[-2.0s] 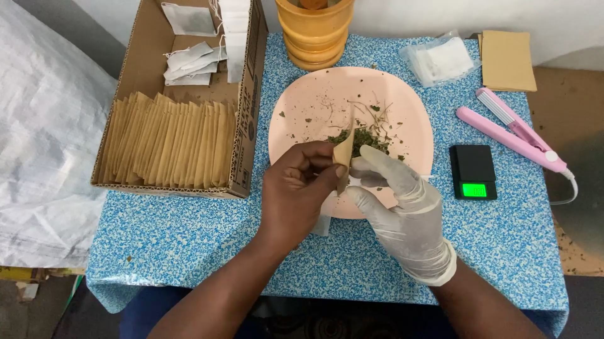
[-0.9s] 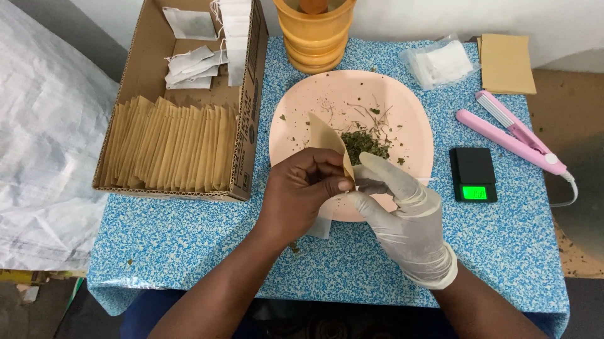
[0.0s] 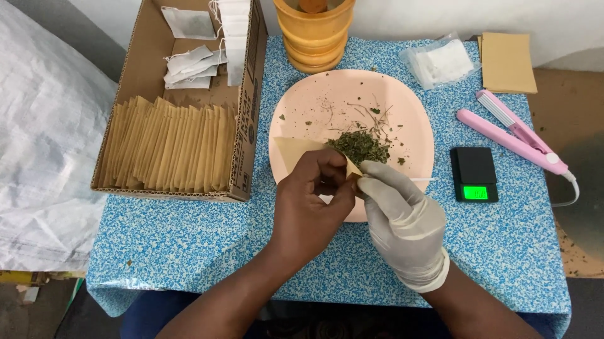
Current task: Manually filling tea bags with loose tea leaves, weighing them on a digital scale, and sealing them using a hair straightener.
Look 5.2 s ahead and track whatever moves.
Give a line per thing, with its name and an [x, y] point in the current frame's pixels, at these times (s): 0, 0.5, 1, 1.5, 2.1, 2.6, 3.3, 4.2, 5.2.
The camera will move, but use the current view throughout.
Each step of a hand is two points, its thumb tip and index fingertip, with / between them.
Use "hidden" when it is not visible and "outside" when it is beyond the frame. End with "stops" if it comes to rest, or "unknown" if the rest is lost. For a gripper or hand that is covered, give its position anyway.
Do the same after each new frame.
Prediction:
brown kraft paper pouch: [313, 153] [317, 157] [326, 158] [342, 168] [353, 161] [364, 169] [358, 168] [366, 187] [360, 191]
left hand: [353, 182]/[345, 163] [352, 181]/[342, 164] [358, 182]/[332, 128] [335, 165]/[338, 159] [328, 161]/[328, 156] [333, 168]/[332, 149] [306, 159]/[316, 144] [367, 218]/[392, 157] [350, 218]/[391, 153]
right hand: [366, 188]/[359, 180] [362, 187]/[358, 175] [362, 185]/[360, 174] [371, 181]/[375, 177] [376, 184]/[390, 165] [369, 182]/[373, 172] [373, 184]/[376, 148] [405, 174]/[402, 139] [375, 192]/[361, 198]

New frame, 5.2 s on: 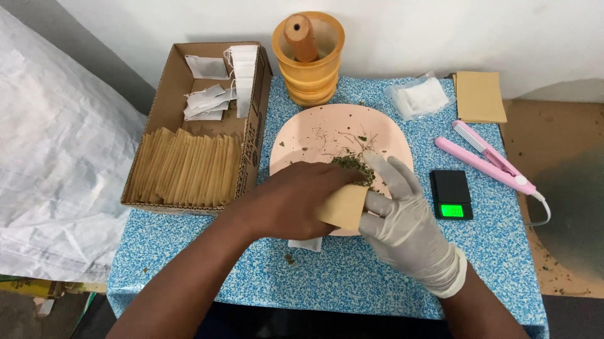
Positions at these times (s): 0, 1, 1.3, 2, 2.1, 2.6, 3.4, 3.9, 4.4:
brown kraft paper pouch: [340, 206] [328, 204] [333, 209] [329, 212] [330, 208] [308, 201] [277, 201] [276, 200] [303, 201]
white filled tea bag: [306, 241] [306, 241] [306, 241] [306, 241] [306, 241] [306, 241] [306, 241] [299, 233] [357, 192]
left hand: [331, 229]/[364, 175] [314, 222]/[333, 180] [320, 236]/[349, 178] [324, 239]/[348, 187] [323, 234]/[346, 185] [307, 225]/[323, 169] [288, 225]/[287, 166] [284, 225]/[283, 167] [311, 222]/[306, 169]
right hand: [354, 208]/[341, 212] [370, 204]/[358, 220] [367, 204]/[357, 223] [362, 208]/[350, 223] [367, 205]/[350, 220] [365, 193]/[357, 182] [300, 215]/[310, 175] [303, 212]/[311, 218] [376, 188]/[384, 180]

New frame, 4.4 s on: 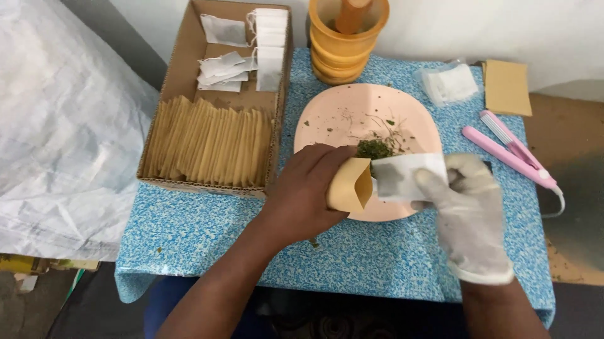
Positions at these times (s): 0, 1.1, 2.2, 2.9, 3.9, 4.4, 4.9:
brown kraft paper pouch: [345, 185] [351, 186] [349, 179] [351, 183] [357, 191] [355, 190] [348, 180]
white filled tea bag: [409, 178] [411, 189] [399, 176] [388, 183] [381, 194] [380, 192] [372, 183]
right hand: [419, 175]/[426, 167] [425, 191]/[432, 177] [406, 170]/[415, 166] [385, 185]/[406, 177] [371, 191]/[392, 182] [397, 190]/[397, 172] [376, 232]/[364, 224]

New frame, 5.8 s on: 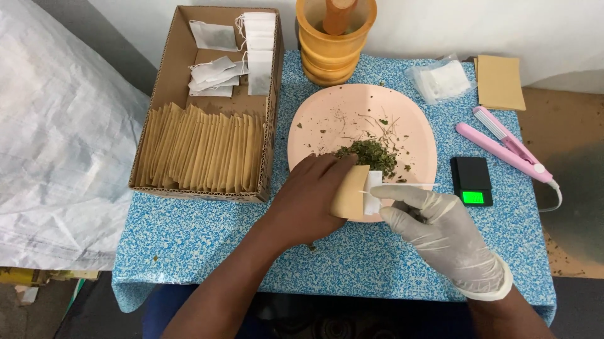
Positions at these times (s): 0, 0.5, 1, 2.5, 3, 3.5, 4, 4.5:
brown kraft paper pouch: [348, 192] [349, 197] [355, 212] [367, 197] [383, 187] [377, 186] [347, 194] [360, 165]
white filled tea bag: [373, 193] [374, 194] [377, 216] hidden hidden hidden hidden hidden
left hand: [344, 216]/[354, 158] [348, 224]/[360, 161] [352, 241]/[376, 185] [325, 190]/[353, 175] [335, 168]/[342, 164] [323, 172]/[337, 136] [328, 167]/[334, 147] [340, 135]/[344, 117]
right hand: [381, 215]/[373, 195] [369, 234]/[370, 194] [374, 212]/[376, 207] [370, 215]/[396, 209] [387, 206]/[392, 155] [386, 203]/[397, 152] [366, 212]/[370, 165] [377, 196]/[384, 182]

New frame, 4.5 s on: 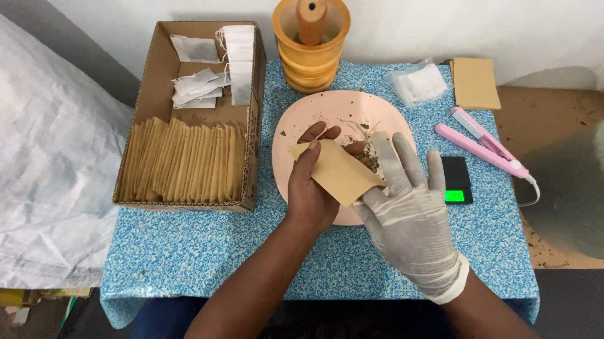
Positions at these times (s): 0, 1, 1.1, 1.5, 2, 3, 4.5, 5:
brown kraft paper pouch: [340, 170] [339, 173] [339, 173] [339, 173] [338, 169] [365, 159] [344, 164] [352, 173]
left hand: [318, 143]/[323, 125] [319, 146]/[325, 129] [320, 146]/[327, 129] [319, 145]/[325, 129] [318, 145]/[322, 128] [345, 154]/[335, 129] [324, 145]/[327, 148] [341, 150]/[334, 162]
right hand: [358, 200]/[364, 187] [353, 201]/[363, 192] [354, 200]/[364, 193] [356, 203]/[356, 191] [357, 199]/[361, 195] [411, 149]/[406, 135] [400, 158]/[404, 136] [482, 151]/[498, 132]

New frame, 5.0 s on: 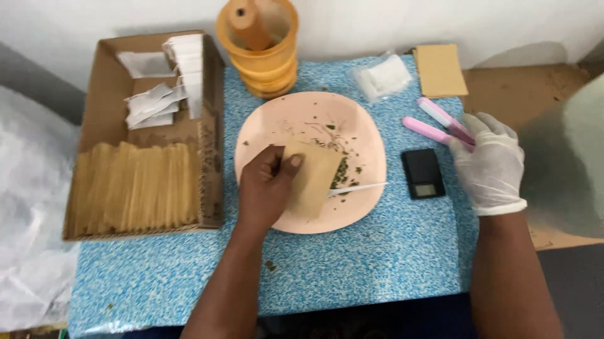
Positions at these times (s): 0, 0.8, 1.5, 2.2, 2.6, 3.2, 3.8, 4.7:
brown kraft paper pouch: [311, 179] [322, 183] [323, 191] [328, 192] stops
pink hair straightener: [448, 130] [460, 123] [358, 173] [352, 176] [351, 177] [348, 179] [351, 182] [354, 183]
left hand: [297, 157]/[292, 170] [307, 163]/[308, 167] [314, 170]/[319, 165] [317, 175]/[322, 170] [316, 174]/[322, 166] [315, 174]/[321, 166] [319, 176]/[322, 165] [318, 179]/[324, 166]
right hand: [449, 139]/[463, 118] [459, 139]/[467, 124] [363, 196]/[368, 150] [359, 196]/[364, 161] [359, 195]/[364, 163] [355, 191]/[366, 166] [354, 194]/[370, 170] [358, 195]/[373, 170]

